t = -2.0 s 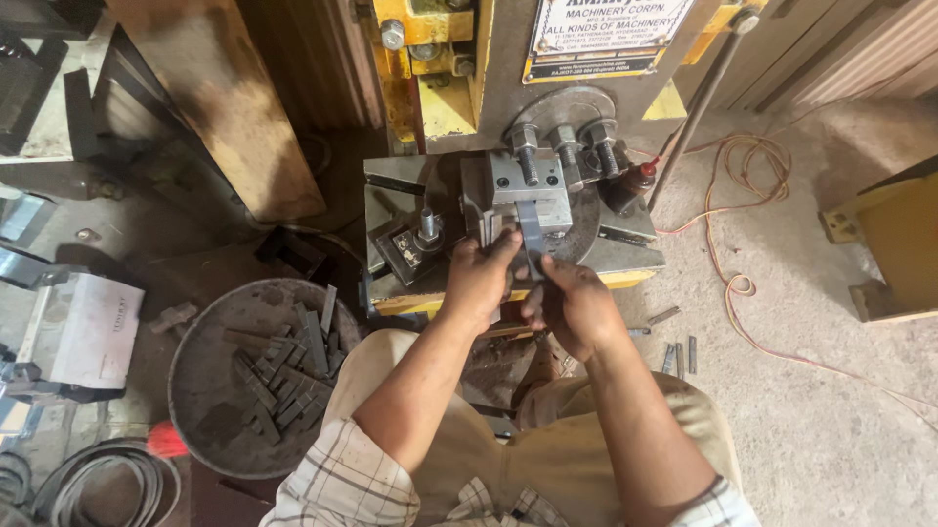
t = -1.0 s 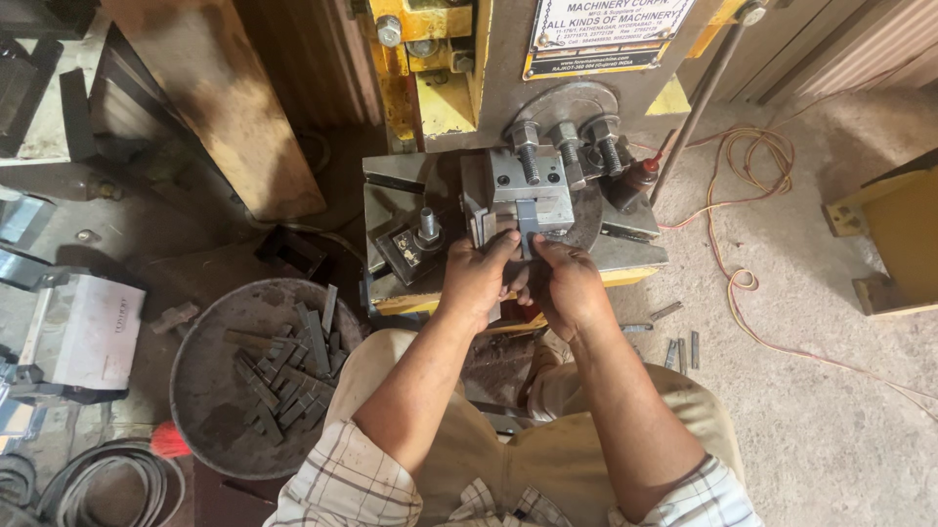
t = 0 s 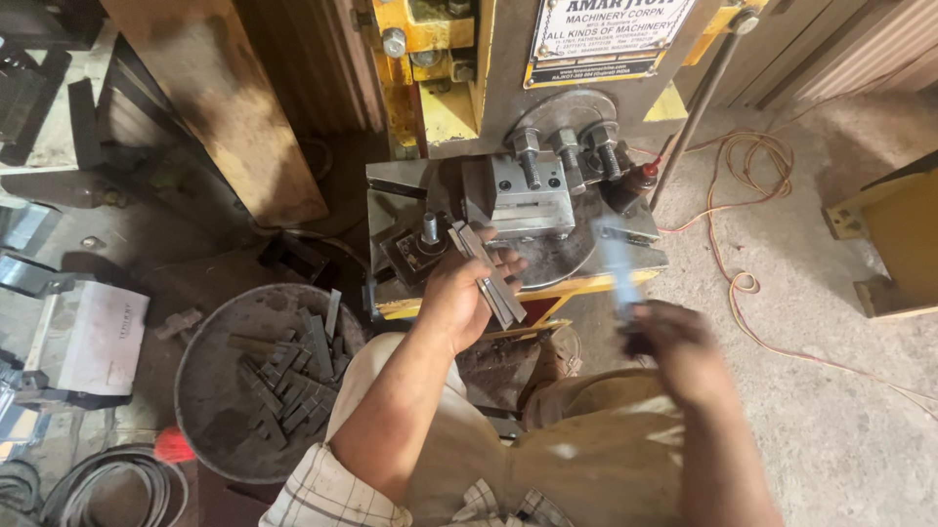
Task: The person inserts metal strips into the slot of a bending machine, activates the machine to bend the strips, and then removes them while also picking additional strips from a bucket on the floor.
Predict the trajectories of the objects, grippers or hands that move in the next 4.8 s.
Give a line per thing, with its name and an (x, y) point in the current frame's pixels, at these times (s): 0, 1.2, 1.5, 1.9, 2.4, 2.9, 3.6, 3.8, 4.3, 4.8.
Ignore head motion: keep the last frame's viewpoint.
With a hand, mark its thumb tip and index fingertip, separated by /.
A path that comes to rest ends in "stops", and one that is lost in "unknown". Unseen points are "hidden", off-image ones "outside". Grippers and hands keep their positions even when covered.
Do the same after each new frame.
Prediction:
flat metal strip: (620, 274) (648, 355) stops
flat metal strip: hidden (542, 253) (528, 244) (526, 240) (528, 239) (528, 240) (536, 279) (533, 271) (532, 265) (523, 229)
small bunch of metal strips: (487, 274) (480, 267) (476, 267) (479, 266) (480, 267) (479, 266) (509, 293) (485, 279) (480, 231) (478, 240)
left hand: (487, 269)/(494, 232) (491, 247)/(500, 227) (498, 255)/(508, 241) (504, 259)/(511, 243) (507, 258)/(513, 241) (506, 257)/(511, 241) (529, 321)/(540, 298) (499, 301)/(505, 301) (516, 240)/(514, 220) (514, 242)/(513, 227)
right hand: (643, 315)/(623, 318) (572, 283)/(553, 296) (542, 262)/(522, 281) (539, 252)/(521, 263) (541, 249)/(523, 263) (542, 246)/(521, 261) (595, 228)/(560, 237) (588, 231)/(563, 241) (551, 294)/(543, 291) (531, 247)/(553, 227)

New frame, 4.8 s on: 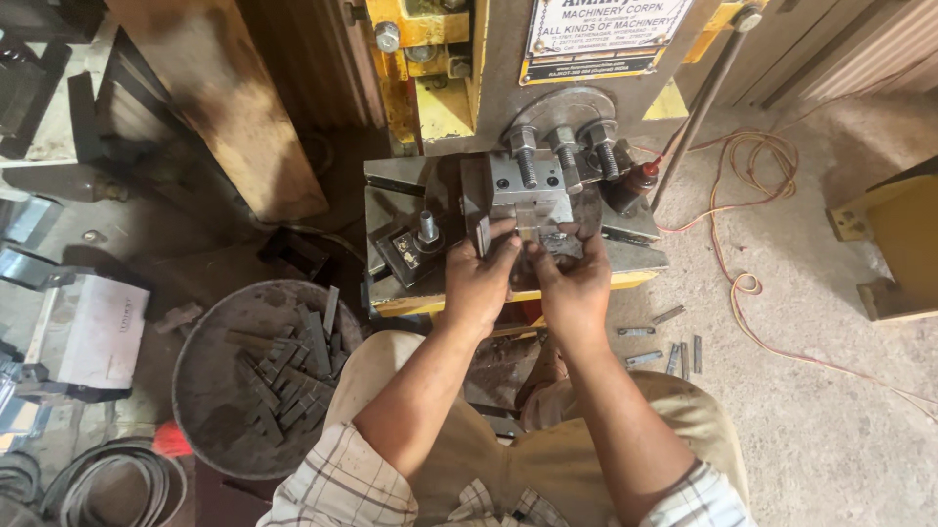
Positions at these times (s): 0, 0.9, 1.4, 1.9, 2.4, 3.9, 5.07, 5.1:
flat metal strip: (528, 228) (529, 231) (531, 233) (703, 292) hidden hidden hidden hidden
flat metal strip: hidden hidden hidden hidden (530, 270) (534, 241) (519, 253) (527, 256)
flat metal strip: hidden hidden hidden hidden (508, 280) (483, 263) stops
small bunch of metal strips: (482, 239) (481, 240) (481, 270) (496, 277) hidden hidden hidden hidden
left hand: (518, 241)/(517, 226) (520, 242)/(517, 227) (484, 242)/(495, 223) (503, 277)/(510, 235) (528, 268)/(530, 227) (507, 256)/(519, 243) (503, 286)/(495, 297) (500, 284)/(489, 297)
right hand: (535, 246)/(557, 226) (536, 242)/(558, 223) (545, 235)/(565, 217) (711, 320)/(741, 306) (542, 318)/(558, 289) (548, 237)/(570, 237) (590, 227)/(585, 222) (592, 226)/(585, 223)

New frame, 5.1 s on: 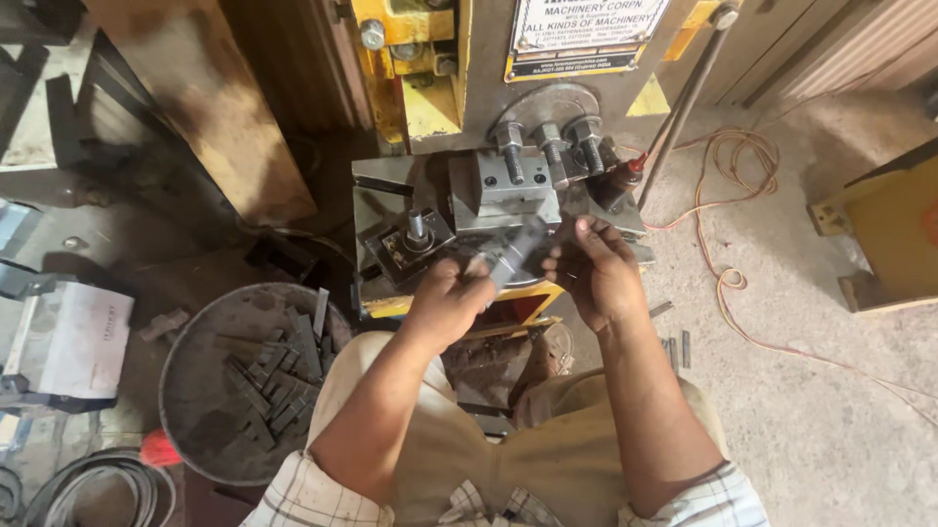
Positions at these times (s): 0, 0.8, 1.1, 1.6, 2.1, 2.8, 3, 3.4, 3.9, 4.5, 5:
flat metal strip: (516, 255) (531, 249) (525, 234) (523, 230) (522, 229) (594, 270) (637, 301) (713, 356) stops
flat metal strip: (478, 266) (484, 232) (489, 233) (482, 238) (483, 236) (484, 267) (520, 281) (538, 258) (534, 239) (525, 230) (526, 229)
left hand: (490, 284)/(481, 297) (512, 225)/(516, 223) (518, 236)/(522, 219) (514, 240)/(524, 234) (514, 238)/(524, 234) (469, 221)/(489, 225) (493, 227)/(511, 223) (513, 242)/(522, 207) (517, 246)/(519, 211) (507, 243)/(515, 212) (506, 241)/(514, 219)
right hand: (582, 224)/(575, 221) (551, 271)/(534, 280) (545, 255)/(526, 269) (534, 232)/(521, 247) (533, 230)/(520, 245) (619, 291)/(598, 290) (669, 303)/(683, 288) (551, 298)/(549, 315) (554, 270)/(536, 271) (531, 238)/(514, 242) (534, 234)/(514, 247)

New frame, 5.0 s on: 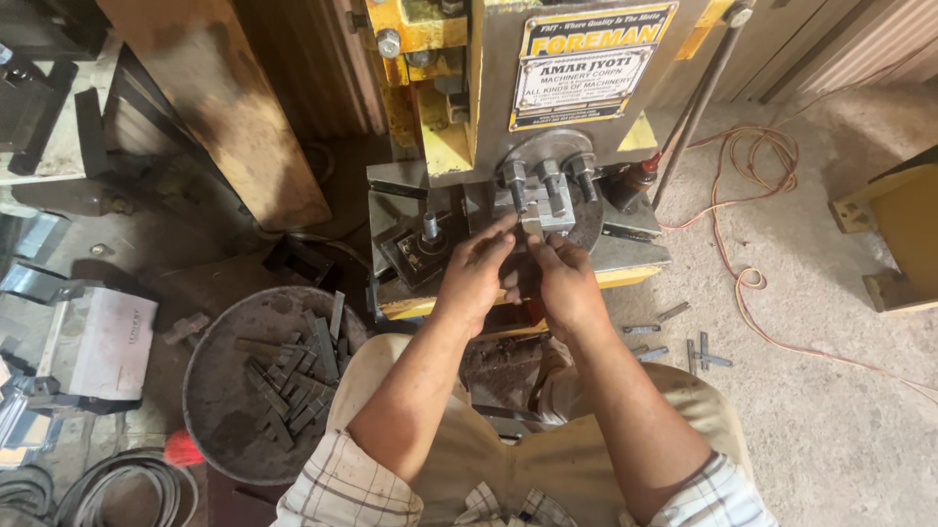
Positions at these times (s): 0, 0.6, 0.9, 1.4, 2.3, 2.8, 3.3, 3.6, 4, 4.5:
flat metal strip: (531, 230) (542, 288) (532, 258) (525, 227) (527, 230) (541, 245) hidden hidden hidden hidden
left hand: (510, 242)/(518, 220) (531, 318)/(532, 325) (506, 229)/(511, 220) (516, 239)/(524, 237) (520, 242)/(530, 239) (500, 255)/(507, 241) (234, 363)/(234, 356) (270, 404)/(254, 418) (308, 381)/(272, 401) (331, 376)/(278, 370)
right hand: (539, 235)/(518, 248) (584, 225)/(558, 234) (560, 280)/(549, 292) (537, 239)/(524, 252) (539, 236)/(525, 246) (559, 276)/(546, 282) (659, 299)/(687, 285) (581, 300)/(589, 274) (512, 352)/(492, 320) (306, 374)/(305, 358)

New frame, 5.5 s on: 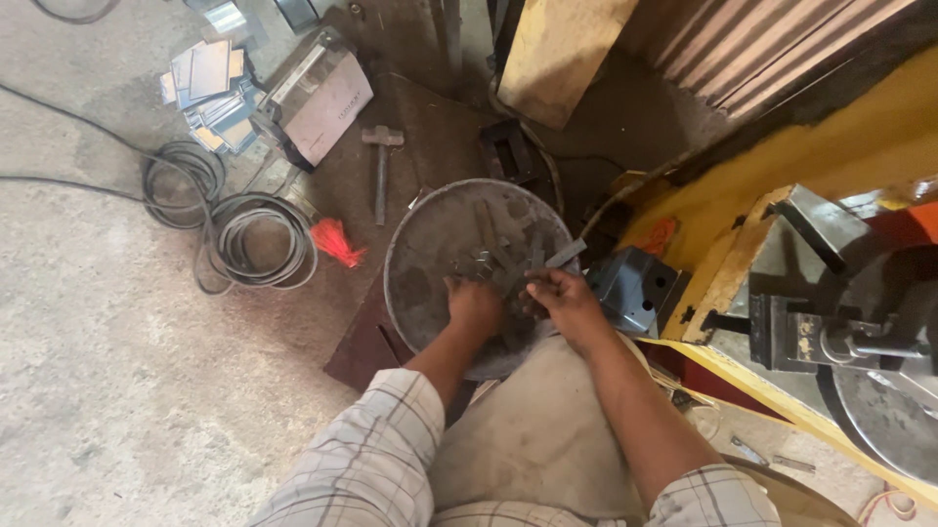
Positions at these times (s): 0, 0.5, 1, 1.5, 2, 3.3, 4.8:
large bunch of metal strips: hidden hidden hidden hidden (489, 277) (463, 315) (757, 419)
left hand: (493, 311)/(486, 301) (459, 308)/(476, 287) (479, 311)/(451, 274) (518, 324)/(469, 271) (509, 327)/(491, 270) (462, 348)/(475, 338) (785, 444)/(815, 404)
right hand: (532, 288)/(526, 277) (534, 283)/(529, 275) (539, 282)/(533, 273) (537, 282)/(531, 273) (536, 282)/(530, 273) (537, 282)/(531, 269) outside/(866, 466)

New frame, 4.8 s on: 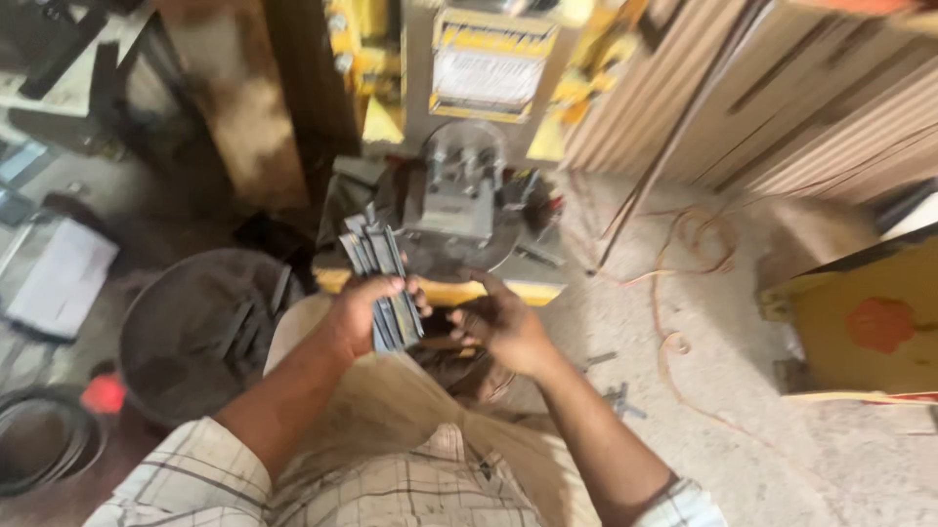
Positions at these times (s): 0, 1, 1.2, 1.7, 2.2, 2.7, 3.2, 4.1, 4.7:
large bunch of metal strips: (381, 283) (436, 285) (450, 273) (447, 276) (454, 276) (449, 271) (448, 272) (450, 279) (463, 314)
flat metal strip: hidden (476, 284) (482, 281) (509, 263) (505, 267) (495, 252) (493, 252) (498, 254) (498, 270)
left hand: (396, 284)/(405, 260) (446, 281)/(466, 259) (460, 270)/(480, 253) (459, 276)/(471, 252) (463, 286)/(485, 249) (459, 278)/(476, 235) (456, 278)/(473, 236) (459, 283)/(474, 243) (455, 338)/(501, 311)
right hand: (459, 316)/(460, 274) (493, 303)/(501, 306) (486, 295)/(492, 318) (523, 277)/(514, 289) (518, 280)/(504, 298) (500, 243)/(489, 259) (498, 246)/(486, 263) (515, 251)/(498, 264) (520, 237)/(500, 247)

